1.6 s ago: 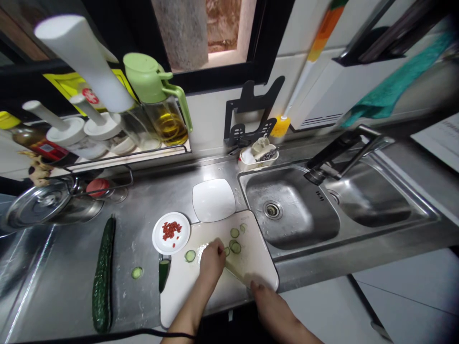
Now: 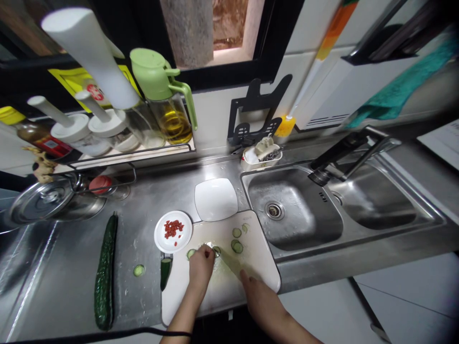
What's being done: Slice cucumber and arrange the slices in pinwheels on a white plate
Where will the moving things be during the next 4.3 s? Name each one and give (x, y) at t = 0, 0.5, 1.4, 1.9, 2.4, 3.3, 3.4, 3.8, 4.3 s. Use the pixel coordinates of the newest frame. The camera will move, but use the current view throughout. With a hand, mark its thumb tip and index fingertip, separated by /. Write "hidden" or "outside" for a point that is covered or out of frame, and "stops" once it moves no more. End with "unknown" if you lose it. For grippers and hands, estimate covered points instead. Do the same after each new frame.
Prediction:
pale green knife: (235, 265) (235, 264) (240, 270) (240, 270) (244, 274) (241, 271) (240, 271) (239, 264) (237, 264)
thin cucumber slice: (216, 252) (216, 251) (192, 254) stops
thin cucumber slice: (237, 247) (237, 247) (237, 247) (237, 247) (238, 247) (219, 251) stops
left hand: (210, 251)/(213, 256) (209, 251)/(213, 255) (187, 257)/(189, 259) (208, 249)/(208, 249) (233, 248)/(235, 246) (214, 249)/(219, 247) (213, 250)/(218, 245) (212, 251)/(215, 253) (211, 251)/(215, 251)
right hand: (253, 286)/(241, 274) (251, 289)/(239, 276) (268, 297)/(250, 276) (264, 294)/(250, 278) (267, 295)/(253, 283) (269, 296)/(254, 284) (269, 296)/(254, 285) (266, 294)/(250, 284) (259, 288)/(245, 277)

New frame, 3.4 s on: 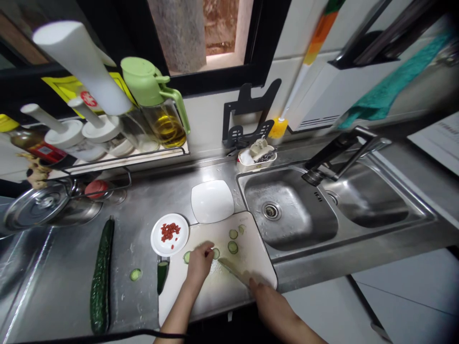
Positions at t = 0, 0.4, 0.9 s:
right hand: (265, 297)/(251, 285) (262, 295)/(246, 285) (255, 288)/(242, 278)

